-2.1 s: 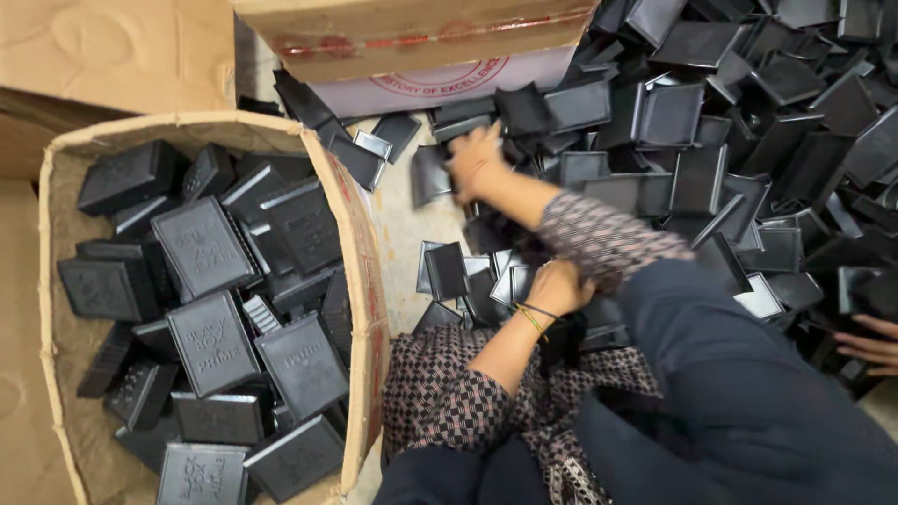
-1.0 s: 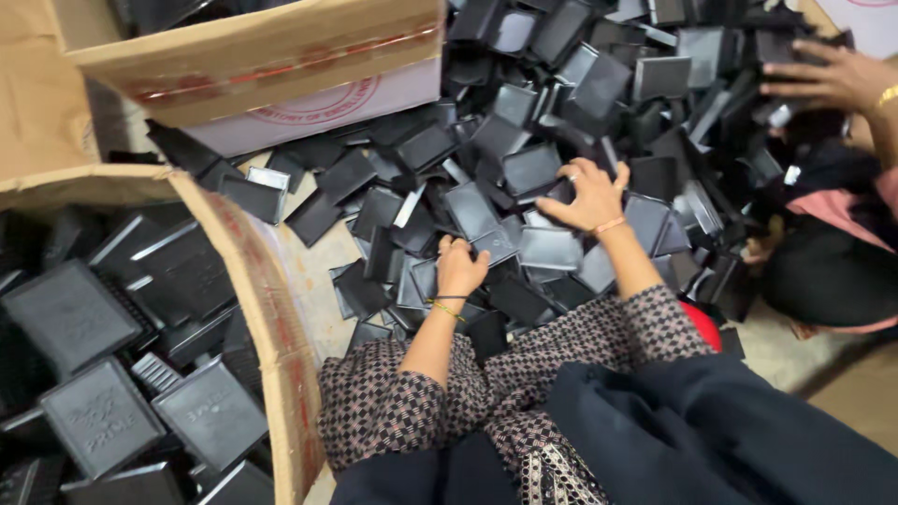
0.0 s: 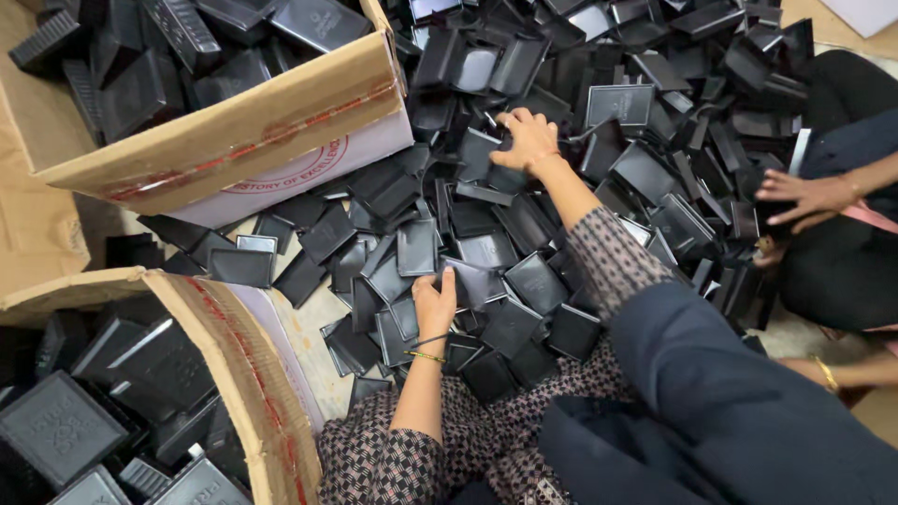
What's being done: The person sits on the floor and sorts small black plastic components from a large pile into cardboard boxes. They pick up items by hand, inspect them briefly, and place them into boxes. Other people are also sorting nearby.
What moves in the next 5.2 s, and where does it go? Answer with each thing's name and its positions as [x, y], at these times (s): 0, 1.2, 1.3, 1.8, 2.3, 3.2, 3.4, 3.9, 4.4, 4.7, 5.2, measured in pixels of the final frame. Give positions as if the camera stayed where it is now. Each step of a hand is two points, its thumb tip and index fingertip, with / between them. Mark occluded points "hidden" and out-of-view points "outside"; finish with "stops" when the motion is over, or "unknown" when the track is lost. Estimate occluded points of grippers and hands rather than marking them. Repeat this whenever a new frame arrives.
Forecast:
bunch of black plastic trays: [456, 274] [430, 277] [429, 274] [396, 269] [397, 282] [403, 260] [403, 262] [396, 254] [396, 251] [392, 252] [402, 244]
left hand: [449, 270]/[435, 278] [438, 272]/[420, 269] [437, 273]/[420, 270] [367, 273]/[390, 259] [352, 275]/[389, 262] [378, 257]/[414, 245] [377, 259]/[408, 246] [381, 258]/[388, 256] [390, 254]/[395, 252] [388, 256]/[397, 256] [397, 256]/[411, 255]
right hand: [490, 161]/[498, 122] [481, 162]/[504, 133] [476, 158]/[496, 137] [438, 267]/[425, 238] [454, 332]/[440, 296] [548, 95]/[560, 55] [477, 257]/[468, 224] [526, 148]/[505, 139] [568, 50]/[582, 29] [468, 202]/[459, 181] [508, 114]/[508, 82]

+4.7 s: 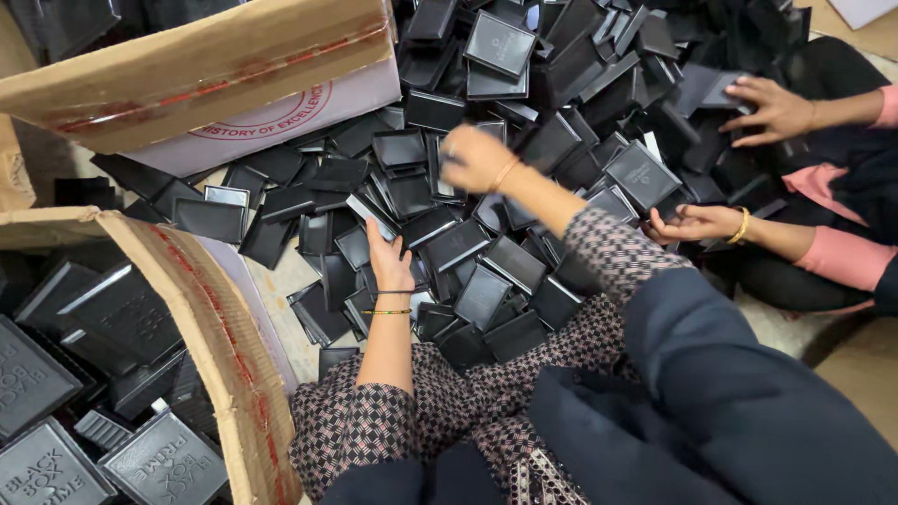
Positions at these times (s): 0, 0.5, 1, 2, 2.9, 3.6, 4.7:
bunch of black plastic trays: [372, 217] [382, 210] [389, 207] [396, 199] [398, 204] [398, 206] [385, 209]
left hand: [367, 221]/[376, 222] [377, 222]/[391, 222] [386, 221]/[399, 220] [395, 223]/[408, 221] [400, 223]/[416, 221] [402, 224]/[419, 221] [385, 226]/[399, 224]
right hand: [453, 168]/[445, 146] [499, 79]/[502, 44] [455, 157]/[455, 149] [464, 190]/[460, 161] [436, 170]/[448, 121] [512, 60]/[500, 51] [655, 74]/[670, 61]

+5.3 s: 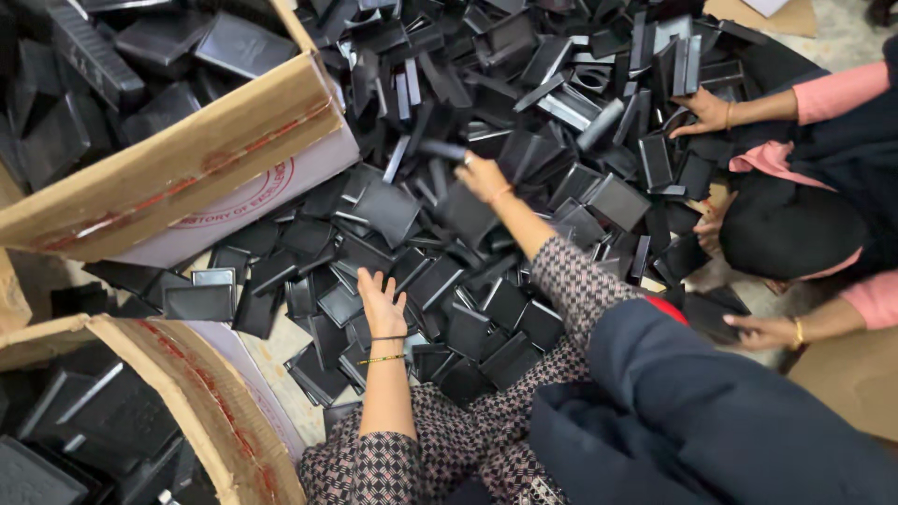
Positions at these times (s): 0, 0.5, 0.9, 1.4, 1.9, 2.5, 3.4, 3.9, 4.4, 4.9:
bunch of black plastic trays: [368, 257] [395, 282] [401, 277] [400, 275] [389, 289] [381, 283] [366, 265] [367, 254] [355, 243] [355, 243]
black plastic tray: hidden hidden hidden hidden hidden hidden hidden [579, 155] [541, 276] [542, 266]
left hand: [360, 272]/[366, 270] [347, 267]/[379, 248] [350, 265]/[378, 250] [347, 264]/[373, 250] [333, 274]/[363, 268] [313, 280]/[337, 263] [328, 280]/[350, 266] [332, 264]/[359, 250] [371, 271]/[360, 266] [473, 412]/[451, 391]
right hand: [451, 162]/[451, 149] [407, 258]/[394, 249] [559, 219]/[560, 219] [553, 166]/[558, 169] [435, 158]/[442, 155] [385, 282]/[373, 271] [451, 107]/[467, 95] [590, 179]/[601, 170] [561, 294]/[573, 298] [556, 282]/[564, 279]

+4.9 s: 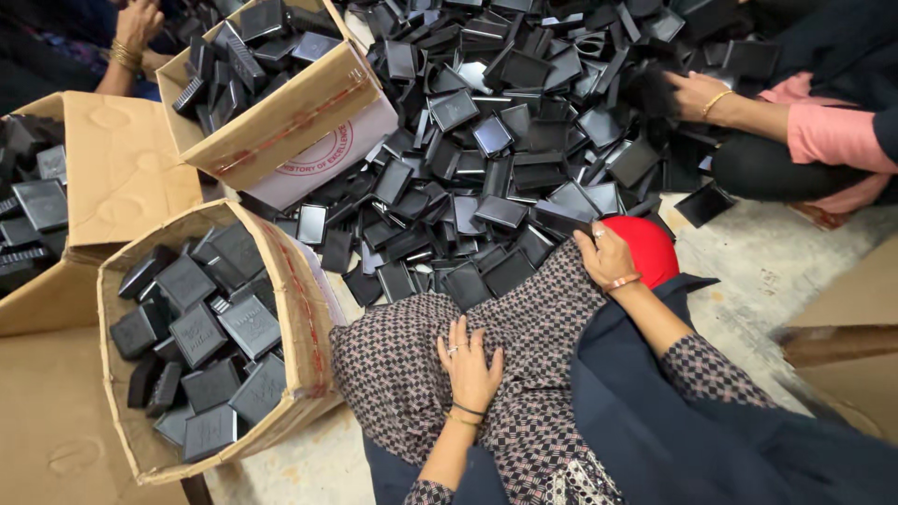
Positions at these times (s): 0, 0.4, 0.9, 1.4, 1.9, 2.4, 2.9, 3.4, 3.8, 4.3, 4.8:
black plastic tray: [564, 220] [570, 204] [593, 204] [718, 196] [492, 108] hidden hidden hidden hidden hidden hidden
left hand: [500, 350]/[481, 329] [474, 328]/[457, 311] [461, 327]/[428, 307] [482, 356]/[457, 325] [498, 353]/[489, 337] [270, 315]/[236, 313] [265, 271]/[218, 274] [274, 253]/[240, 258] [263, 274]/[237, 273] [251, 282]/[228, 280] [330, 293]/[304, 256]
right hand: [578, 234]/[588, 233] [584, 224]/[593, 213] [609, 202]/[618, 205] [734, 188]/[743, 197] [515, 133]/[514, 116] [492, 200]/[495, 180] [490, 202]/[497, 166] [311, 312]/[279, 277] [315, 319]/[291, 289] [316, 322]/[288, 300] [384, 288]/[367, 260]

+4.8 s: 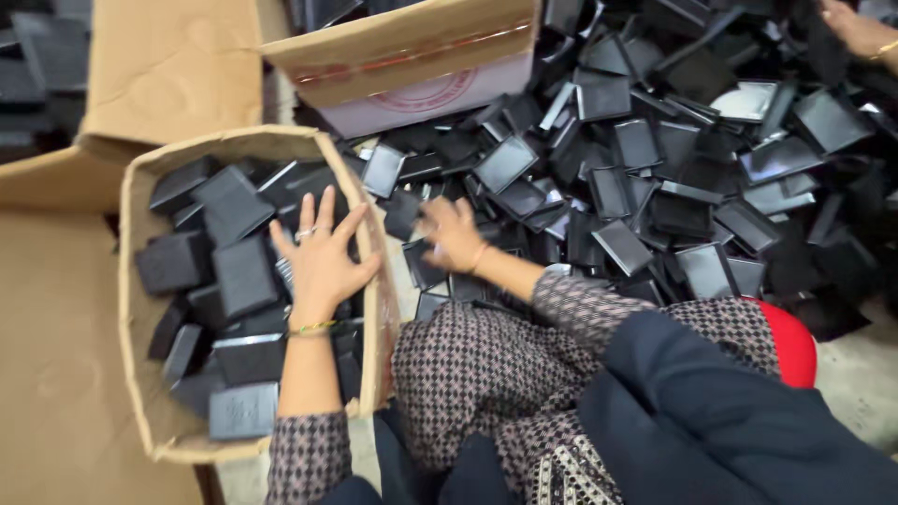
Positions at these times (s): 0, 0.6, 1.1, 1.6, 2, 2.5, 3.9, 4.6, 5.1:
black plastic tray: hidden hidden hidden [675, 132] [590, 189] [571, 245] hidden hidden hidden
left hand: [384, 259]/[366, 207] [383, 266]/[369, 211] [368, 263]/[354, 209] [358, 256]/[343, 200] [349, 235]/[334, 189] [344, 232]/[323, 189] unknown
right hand: [429, 256]/[419, 220] [509, 242]/[509, 225] [584, 196]/[587, 197] [666, 135]/[677, 128] [606, 206]/[609, 186] [549, 321]/[538, 282] [714, 382]/[752, 391] [666, 341]/[678, 336] [709, 196]/[729, 191]

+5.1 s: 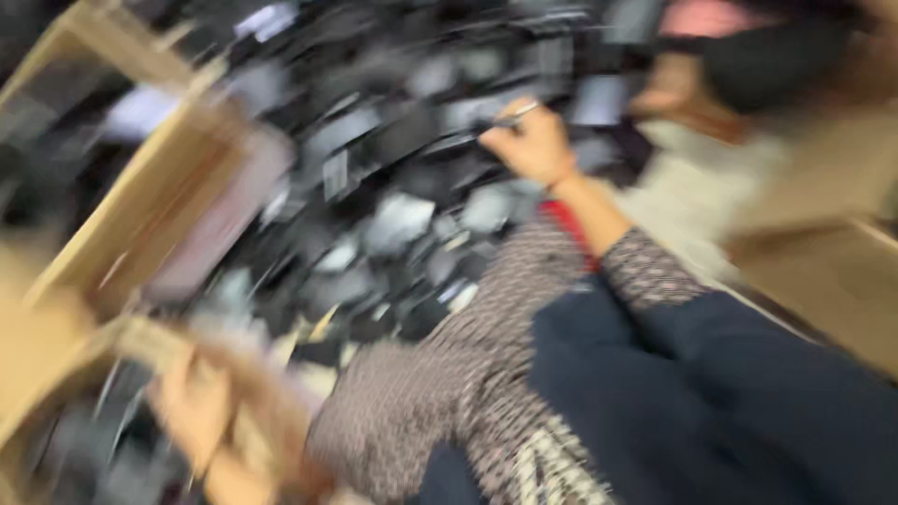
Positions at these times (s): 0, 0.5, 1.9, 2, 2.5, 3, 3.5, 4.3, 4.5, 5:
small rounded cardboard box of black cases: [126, 442] [126, 442] [180, 418] [178, 418] [173, 445] [183, 432] [191, 427] [184, 460] stops
left hand: [237, 360]/[221, 348] [242, 362]/[212, 360] outside outside outside outside outside outside outside outside
right hand: [493, 139]/[505, 125] [336, 305]/[304, 281] [298, 389]/[309, 375] [299, 392]/[311, 378] [306, 384]/[320, 374] [321, 359]/[337, 350] [329, 347]/[343, 339] [323, 379]/[335, 371] stops

